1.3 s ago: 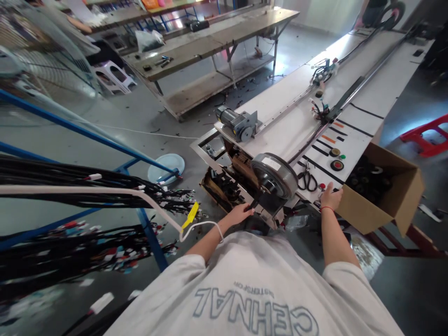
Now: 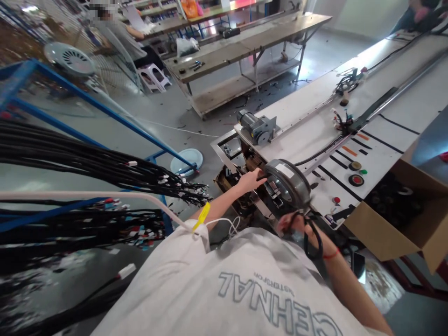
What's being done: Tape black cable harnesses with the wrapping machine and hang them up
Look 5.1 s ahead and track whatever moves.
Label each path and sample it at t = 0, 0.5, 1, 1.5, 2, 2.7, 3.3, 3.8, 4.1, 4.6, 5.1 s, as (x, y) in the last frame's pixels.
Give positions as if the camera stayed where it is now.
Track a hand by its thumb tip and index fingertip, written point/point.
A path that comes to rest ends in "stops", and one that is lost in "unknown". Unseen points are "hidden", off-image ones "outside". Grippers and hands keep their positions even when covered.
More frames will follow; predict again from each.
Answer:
black scissors: (311, 238) (321, 221) (318, 195) stops
black cable harness: (268, 179) (267, 183) (278, 192) (276, 193) (260, 209) (266, 191) (268, 192) (266, 198) (259, 205) stops
left hand: (266, 179)/(262, 175) (267, 184)/(266, 197) (281, 193)/(283, 193) (280, 196)/(278, 196) (262, 212)/(256, 220) (264, 194)/(262, 202) (266, 196)/(265, 203) (265, 203)/(265, 204) (256, 213)/(254, 217) (256, 213)/(252, 218) (261, 209)/(259, 213)
right hand: (302, 217)/(288, 219) (320, 210)/(310, 228) (338, 185)/(341, 181) (354, 181)/(362, 175) (354, 181)/(363, 174) (314, 192)/(310, 185) (274, 196)/(274, 194) (266, 191)/(265, 192) unknown

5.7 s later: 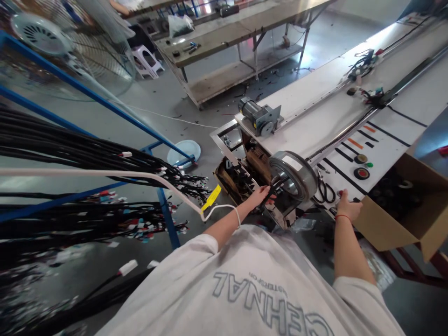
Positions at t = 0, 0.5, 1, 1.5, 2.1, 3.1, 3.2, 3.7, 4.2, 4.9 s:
black cable harness: (273, 187) (273, 183) (274, 184) (263, 198) (271, 190) (258, 200) (258, 199) (270, 194) (273, 187) (271, 180)
left hand: (270, 186)/(272, 187) (266, 170)/(268, 170) (274, 188)/(273, 185) (265, 203)/(263, 204) (271, 197)/(267, 200) (251, 207)/(249, 216) (252, 206)/(250, 214) (269, 196)/(266, 204) (271, 183)/(272, 184) (268, 176)/(263, 174)

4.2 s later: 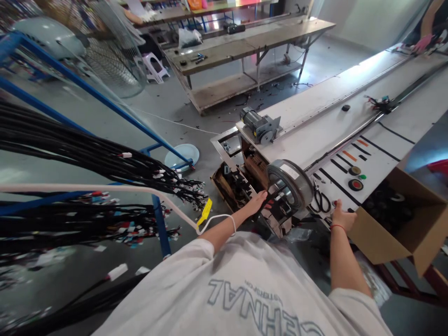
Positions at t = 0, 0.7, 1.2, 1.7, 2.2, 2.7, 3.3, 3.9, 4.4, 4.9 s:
black cable harness: (270, 194) (268, 188) (264, 204) (256, 205) (257, 207) (267, 199) (253, 209) (252, 212) (257, 212) (277, 200)
left hand: (268, 190)/(269, 191) (266, 183)/(261, 181) (262, 203)/(258, 211) (255, 216)/(254, 209) (255, 209)/(254, 211) (268, 200)/(264, 204) (250, 217)/(248, 219) (249, 219)/(247, 223) (253, 224)/(249, 228) (285, 210)/(271, 192)

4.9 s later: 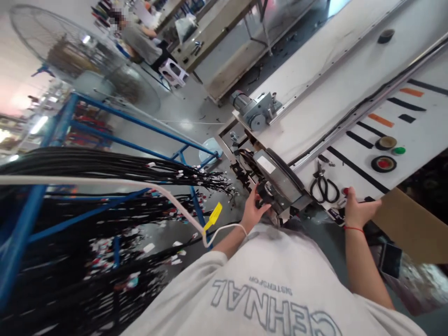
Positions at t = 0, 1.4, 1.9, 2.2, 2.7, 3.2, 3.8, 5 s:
black cable harness: (262, 194) (248, 200) (256, 192) (255, 194) (252, 196) (252, 192) (257, 194) (261, 188)
left hand: (268, 206)/(257, 185) (245, 208)/(243, 212) (254, 195)/(257, 202) (253, 194)/(257, 204) (249, 200)/(252, 210) (248, 193)/(250, 202) (252, 199)/(255, 200) (261, 182)/(261, 194)

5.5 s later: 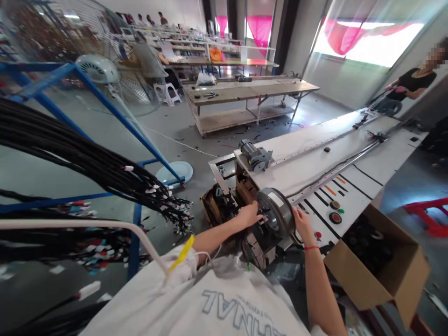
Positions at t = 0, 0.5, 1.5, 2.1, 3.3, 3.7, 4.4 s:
black scissors: hidden (288, 265) (307, 228) stops
black cable harness: (261, 217) (255, 206) (253, 211) (239, 225) (244, 235) (227, 224) (221, 223)
left hand: (262, 216)/(257, 206) (254, 207)/(251, 208) (254, 209)/(247, 215) (240, 224)/(233, 237) (148, 220)/(179, 236) (71, 271)/(104, 299) (132, 322)/(139, 305)
right hand: (295, 211)/(292, 218) (280, 258)/(280, 256) (305, 225)/(308, 233) (239, 227)/(244, 238) (240, 231)/(234, 236) (237, 209)/(236, 217) (241, 194)/(239, 203)

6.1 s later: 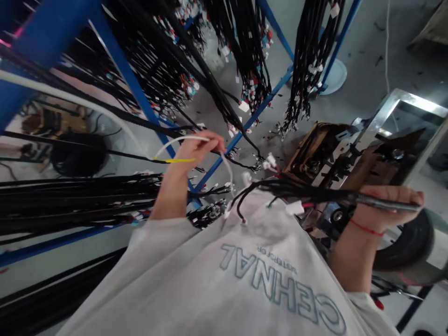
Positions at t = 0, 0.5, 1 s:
black cable harness: (343, 196) (352, 190) (360, 220)
left hand: (218, 142)/(222, 143) (256, 160)/(260, 156) (368, 220)/(356, 219)
right hand: (411, 202)/(398, 211) (338, 171)/(332, 178) (312, 207)/(311, 211)

